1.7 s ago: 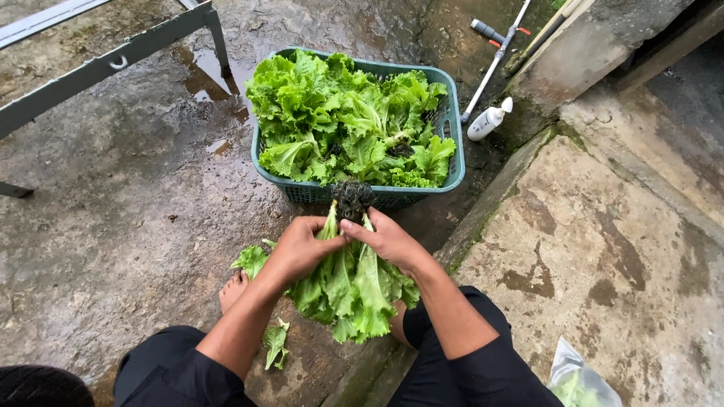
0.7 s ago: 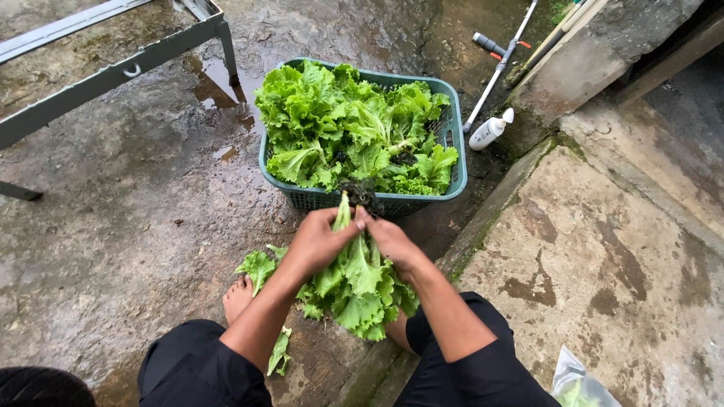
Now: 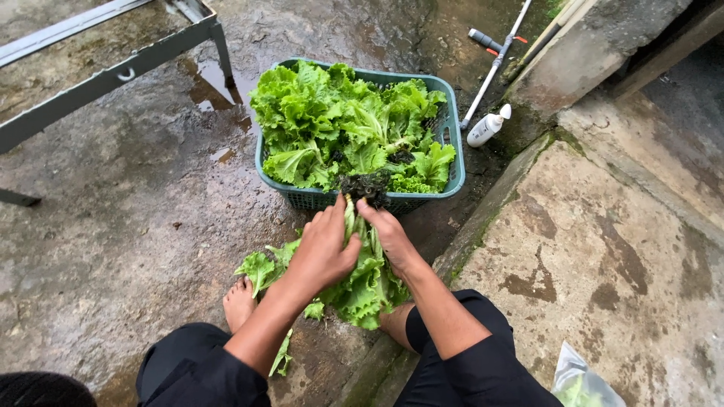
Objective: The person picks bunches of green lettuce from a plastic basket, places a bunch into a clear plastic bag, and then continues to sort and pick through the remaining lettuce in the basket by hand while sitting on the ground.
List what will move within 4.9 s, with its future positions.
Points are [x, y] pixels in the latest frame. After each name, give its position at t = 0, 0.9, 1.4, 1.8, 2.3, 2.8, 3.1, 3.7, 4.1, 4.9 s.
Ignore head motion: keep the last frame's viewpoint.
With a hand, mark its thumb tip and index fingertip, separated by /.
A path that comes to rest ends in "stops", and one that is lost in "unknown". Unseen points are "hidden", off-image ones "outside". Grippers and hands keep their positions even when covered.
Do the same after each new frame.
bunch of green lettuce with roots: [364, 271] [387, 266] [416, 300] [436, 286] [436, 283] [416, 276] [413, 273] [419, 266] [429, 288] [390, 287]
left hand: [356, 242]/[342, 201] [390, 250]/[354, 220] [393, 216]/[400, 214] [382, 202]/[390, 226] [405, 227]/[415, 209] [367, 199]/[376, 218] [361, 194]/[374, 216] [381, 215]/[372, 235] [387, 248]/[369, 238] [378, 213]/[374, 221]
right hand: [356, 206]/[356, 214] [372, 226]/[374, 219] [377, 262]/[372, 259] [392, 257]/[403, 255] [389, 255]/[397, 255] [365, 244]/[397, 245] [367, 241]/[393, 242] [378, 228]/[399, 235] [386, 248]/[400, 262] [360, 245]/[370, 255]

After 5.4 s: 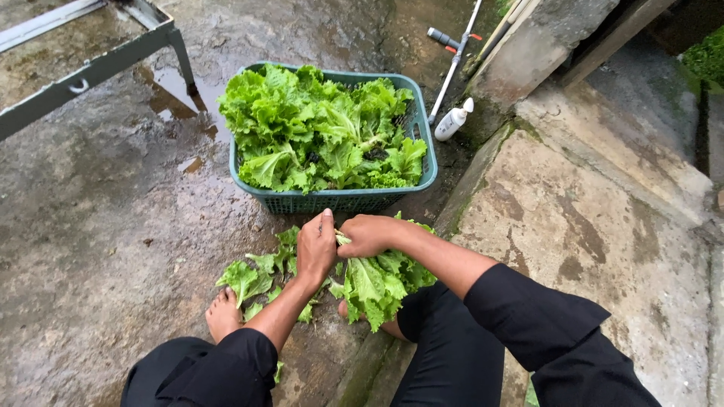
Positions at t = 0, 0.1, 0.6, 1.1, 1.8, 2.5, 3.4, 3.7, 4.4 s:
bunch of green lettuce with roots: [379, 277] [378, 279] [383, 280] [377, 286] [373, 280] [385, 242] [379, 279] [379, 282] [382, 269]
left hand: [326, 216]/[334, 239] [322, 218]/[331, 243] [313, 216]/[330, 234] [330, 222]/[328, 247] [294, 205]/[313, 205] [317, 221]/[325, 247] [335, 217]/[328, 242] [331, 218]/[326, 245] [337, 212]/[336, 237]
right hand: [334, 256]/[357, 249] [334, 259]/[356, 250] [338, 259]/[362, 255] [335, 257]/[354, 262] [335, 254]/[354, 258] [334, 238]/[338, 238] [334, 260]/[360, 250] [336, 263]/[360, 254] [343, 257]/[354, 249]

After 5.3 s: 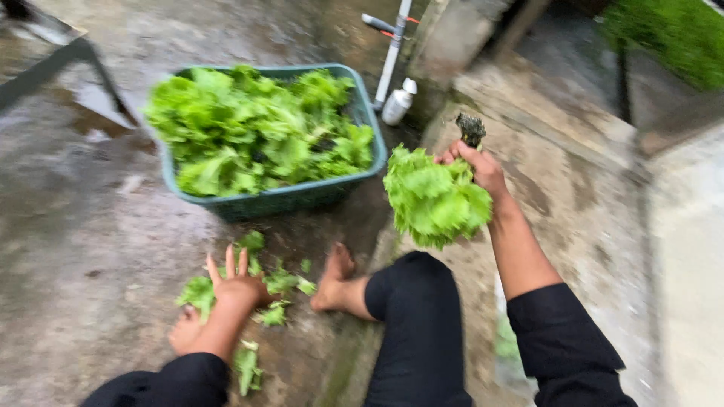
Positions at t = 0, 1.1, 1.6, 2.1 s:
bunch of green lettuce with roots: [441, 190] [475, 280] stops
left hand: [270, 280]/[255, 260] [258, 262]/[254, 239] unknown
right hand: [462, 141]/[457, 153] [504, 229]/[500, 234] outside/[675, 380] outside

